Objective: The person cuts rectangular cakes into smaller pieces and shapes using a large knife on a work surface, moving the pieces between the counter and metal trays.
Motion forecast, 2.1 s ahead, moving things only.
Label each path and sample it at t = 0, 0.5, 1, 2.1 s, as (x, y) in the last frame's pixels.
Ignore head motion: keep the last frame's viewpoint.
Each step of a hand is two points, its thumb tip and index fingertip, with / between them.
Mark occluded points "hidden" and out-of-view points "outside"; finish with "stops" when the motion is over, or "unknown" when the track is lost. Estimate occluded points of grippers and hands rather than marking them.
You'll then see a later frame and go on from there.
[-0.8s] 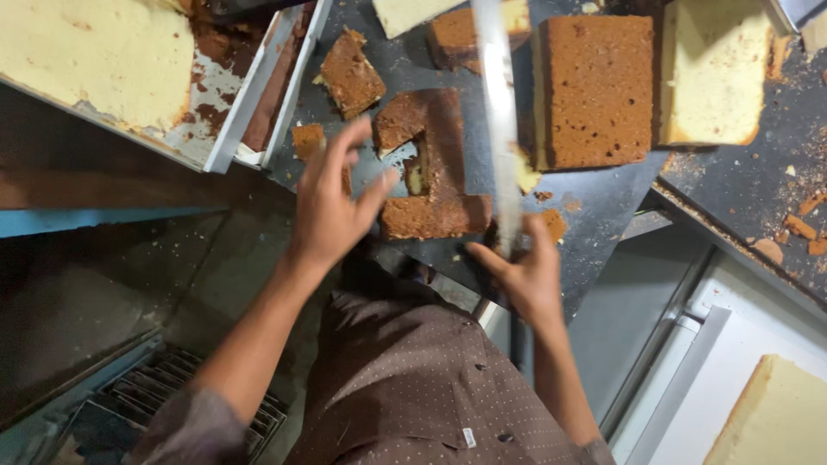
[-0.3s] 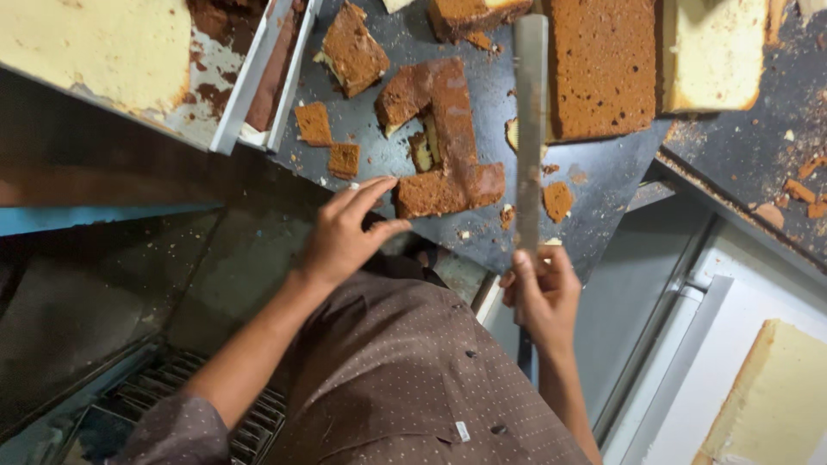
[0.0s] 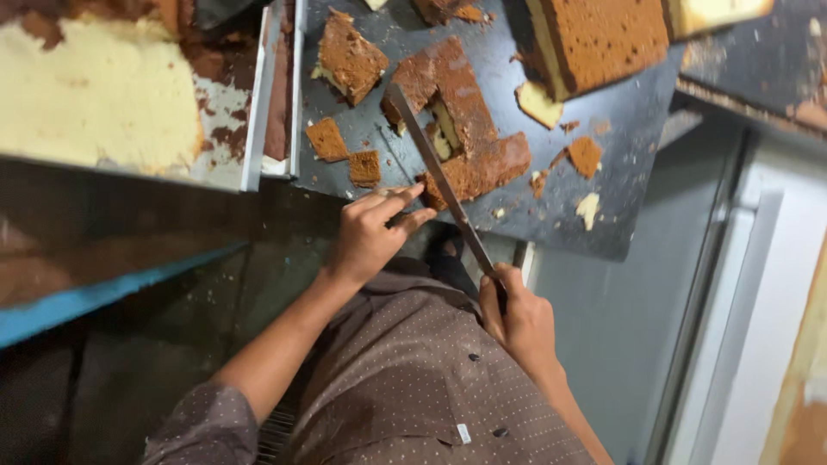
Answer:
long serrated knife: (452, 200) (455, 212) (456, 218) (511, 229)
left hand: (431, 214)/(420, 184) (426, 204)/(422, 183) (424, 203)/(421, 183) (466, 208)/(451, 157)
right hand: (486, 277)/(496, 266) (476, 290)/(484, 282) (482, 292)/(491, 281) (515, 288)/(527, 252)

